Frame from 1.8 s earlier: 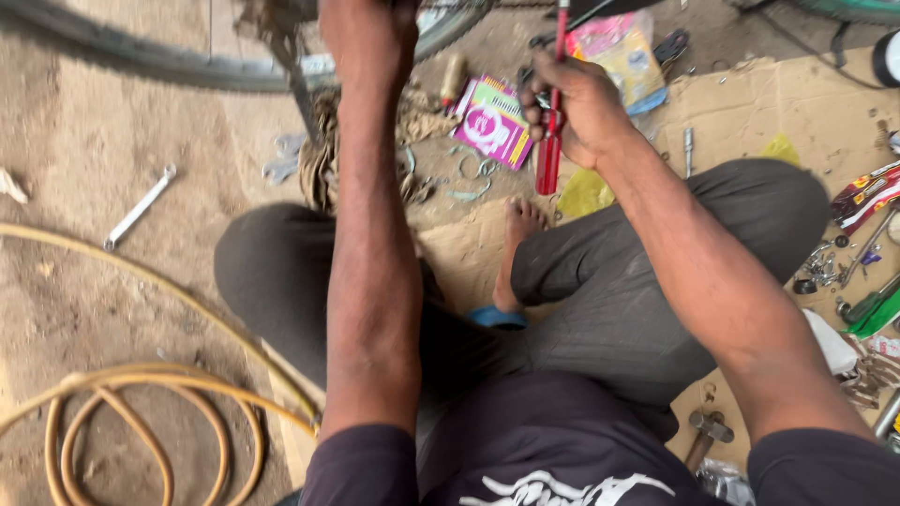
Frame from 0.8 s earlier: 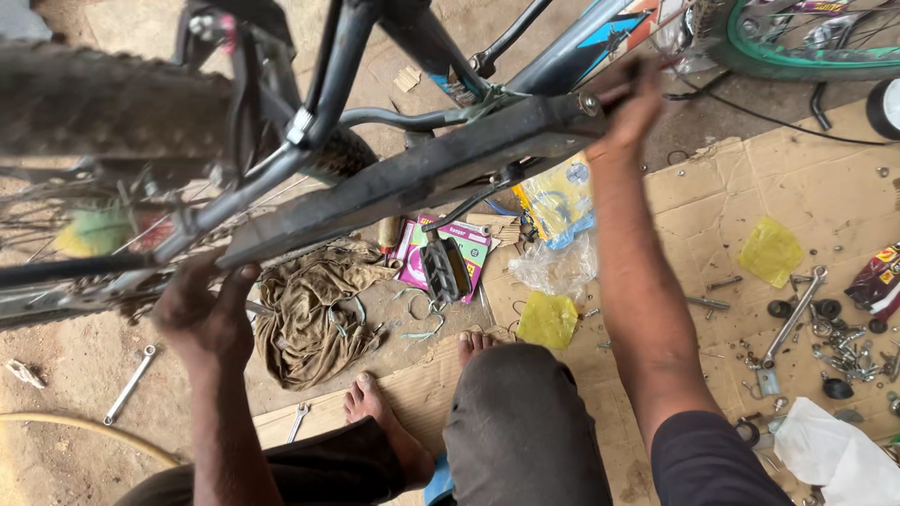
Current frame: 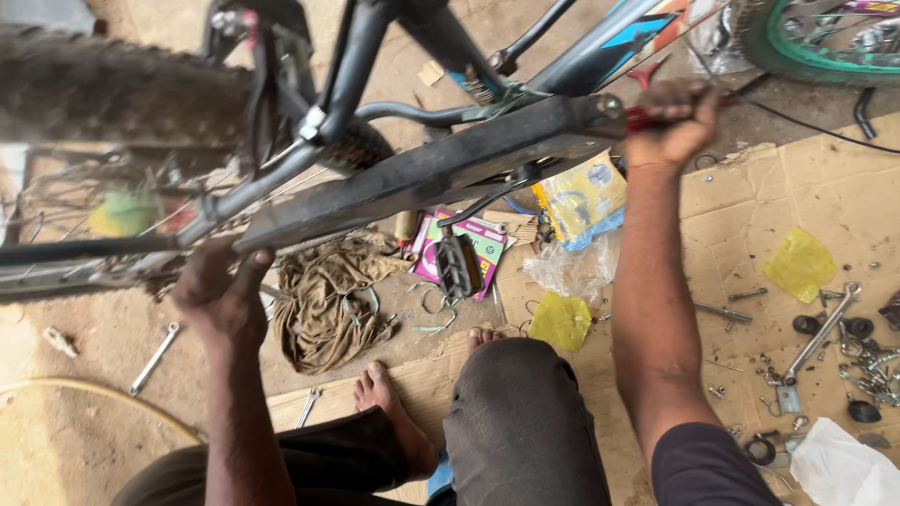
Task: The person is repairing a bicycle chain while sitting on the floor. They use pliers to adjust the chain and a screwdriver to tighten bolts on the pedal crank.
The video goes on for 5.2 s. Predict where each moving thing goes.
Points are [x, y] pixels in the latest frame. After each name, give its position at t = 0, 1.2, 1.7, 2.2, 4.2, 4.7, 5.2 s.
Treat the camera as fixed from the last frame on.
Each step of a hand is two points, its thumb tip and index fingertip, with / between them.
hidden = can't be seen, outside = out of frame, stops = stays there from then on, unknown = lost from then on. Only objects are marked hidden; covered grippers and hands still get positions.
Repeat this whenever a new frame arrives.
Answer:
red-handled screwdriver: [675, 110] [403, 305] [385, 332] stops
black chain guard: [443, 164] hidden hidden [421, 129] hidden hidden hidden
right hand: [702, 86]/[676, 103] [386, 291]/[394, 294] [421, 294]/[420, 289] [404, 296]/[403, 290] [389, 261]/[389, 257] [394, 261]/[389, 253] [343, 234]/[343, 227]

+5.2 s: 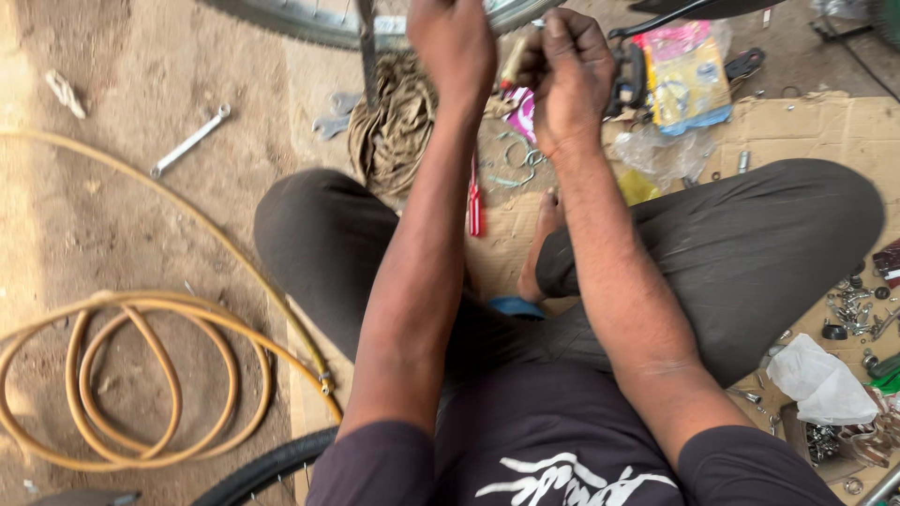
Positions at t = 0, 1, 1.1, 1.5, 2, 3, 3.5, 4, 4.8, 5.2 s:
small silver bolt: [539, 22] [559, 22] [559, 24] hidden hidden [581, 12] outside outside outside outside
left hand: outside/[475, 3] outside/[545, 32] outside/[544, 33] [553, 2]/[562, 8] outside/[554, 14] outside/[560, 3] outside [508, 0]/outside outside outside
right hand: [551, 27]/[548, 22] [568, 34]/[570, 27] [564, 37]/[567, 31] [557, 39]/[563, 32] [551, 33]/[559, 40] [586, 33]/[594, 23] [546, 57]/[541, 42] [529, 75]/[531, 49] outside outside

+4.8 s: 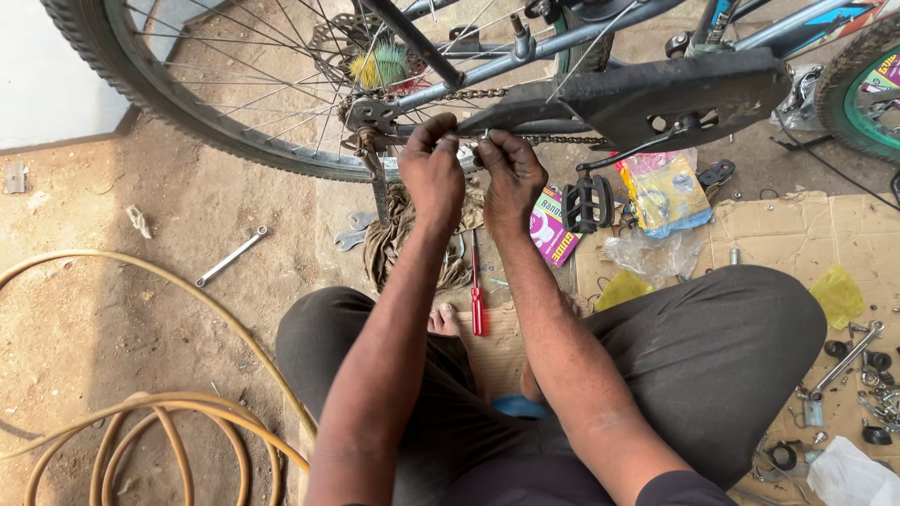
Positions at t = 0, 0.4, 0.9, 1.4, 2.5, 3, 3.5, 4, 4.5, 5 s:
black chain guard: [626, 98] [635, 89] [637, 87] [647, 87] [649, 81] [649, 90] stops
small silver bolt: [472, 136] [482, 134] hidden hidden hidden hidden [503, 133] stops
left hand: [450, 139]/[448, 119] [472, 138]/[478, 111] [486, 136]/[484, 113] [487, 139]/[486, 116] [492, 132]/[498, 106] [497, 131]/[505, 104] [492, 129]/[503, 99] stops
right hand: [486, 146]/[491, 137] [494, 143]/[501, 136] [505, 155]/[512, 157] [512, 163]/[513, 164] [510, 151]/[503, 151] [514, 141]/[503, 133] [519, 139]/[501, 124] [517, 135]/[501, 136] [513, 141]/[501, 127] [516, 136]/[505, 128]

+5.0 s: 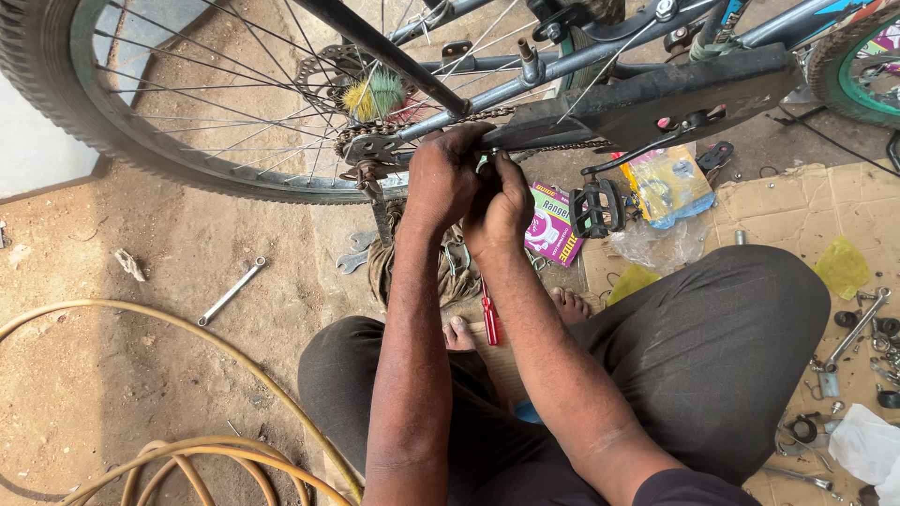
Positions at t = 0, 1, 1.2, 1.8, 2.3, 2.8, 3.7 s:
red-handled screwdriver: [487, 299] [487, 299] [487, 299] [482, 283] [496, 249] [502, 262] [503, 262]
black chain guard: [637, 103] [645, 103] [646, 103] [646, 93] [658, 112] stops
left hand: [479, 154]/[486, 124] [477, 153]/[488, 122] [479, 153]/[488, 121] [473, 144]/[469, 112] [466, 175]/[464, 177] [500, 170]/[505, 171] [509, 169]/[510, 170]
right hand: [506, 154]/[493, 148] [503, 159]/[488, 146] [504, 154]/[492, 142] [473, 275]/[485, 268] [489, 256]/[480, 253] [503, 242]/[491, 238] [495, 251]/[487, 247]

